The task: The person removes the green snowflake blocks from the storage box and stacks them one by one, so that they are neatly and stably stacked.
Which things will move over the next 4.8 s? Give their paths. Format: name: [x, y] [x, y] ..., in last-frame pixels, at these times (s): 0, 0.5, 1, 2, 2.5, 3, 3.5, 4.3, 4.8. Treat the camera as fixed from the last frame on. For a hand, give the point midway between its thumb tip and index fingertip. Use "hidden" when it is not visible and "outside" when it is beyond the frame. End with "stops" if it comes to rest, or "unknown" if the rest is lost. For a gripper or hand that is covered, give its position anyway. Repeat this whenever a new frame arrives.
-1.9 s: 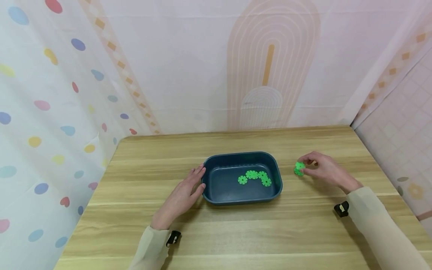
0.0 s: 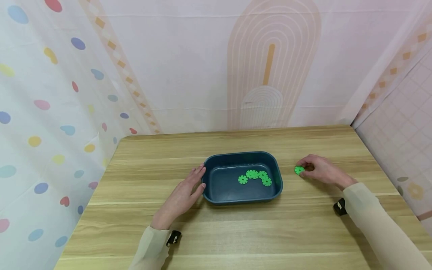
right hand: [287, 170] [287, 170] [289, 167] [275, 163] [256, 170] [243, 174] [235, 177] [231, 177] [231, 179]

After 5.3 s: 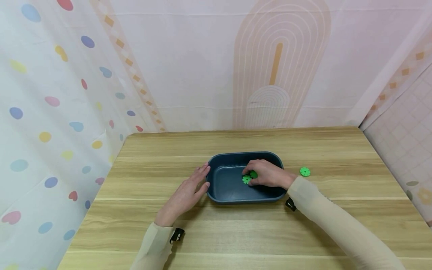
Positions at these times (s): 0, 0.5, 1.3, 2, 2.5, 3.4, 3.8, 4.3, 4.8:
green snowflake block: [246, 179] [247, 180] [246, 178] [248, 173] [252, 171] [266, 167] [274, 165] [288, 163] [300, 164]
right hand: [235, 180] [235, 180] [235, 179] [236, 173] [241, 172] [254, 169] [262, 166] [277, 164] [287, 165]

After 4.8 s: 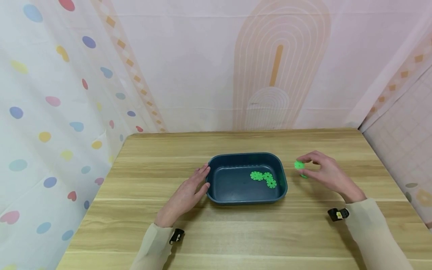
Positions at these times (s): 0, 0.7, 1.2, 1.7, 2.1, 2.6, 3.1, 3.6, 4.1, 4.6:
green snowflake block: [300, 165] [305, 167] [306, 168] [306, 170] stops

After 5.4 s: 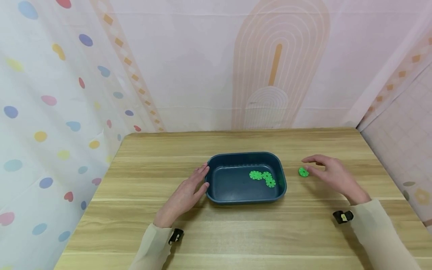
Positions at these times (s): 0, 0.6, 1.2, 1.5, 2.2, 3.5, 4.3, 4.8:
green snowflake block: [258, 175] [258, 175] [258, 175] [258, 175] [255, 177] [248, 177] stops
green snowflake block: [253, 175] [253, 175] [253, 175] [253, 175] [250, 177] [243, 177] stops
right hand: [292, 164] [269, 172] [248, 177] [243, 177] [237, 180] stops

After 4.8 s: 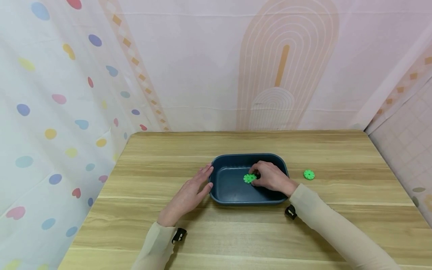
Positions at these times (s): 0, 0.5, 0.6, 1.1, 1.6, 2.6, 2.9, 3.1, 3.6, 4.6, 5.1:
green snowflake block: [252, 178] [252, 175] [253, 174] [257, 171] [264, 168] [289, 164] [293, 164] [297, 164] [306, 166] [309, 171] [309, 172]
right hand: [240, 178] [242, 175] [242, 174] [246, 172] [253, 168] [276, 163] [280, 164] [284, 164] [294, 166] [297, 170] [297, 172]

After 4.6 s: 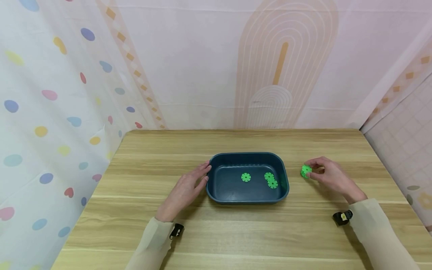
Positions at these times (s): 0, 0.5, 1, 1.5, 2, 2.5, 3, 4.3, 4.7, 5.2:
right hand: [294, 169] [294, 171] [293, 171] [293, 171] [293, 172] [294, 169] [289, 160] [253, 171] [245, 174] [241, 175]

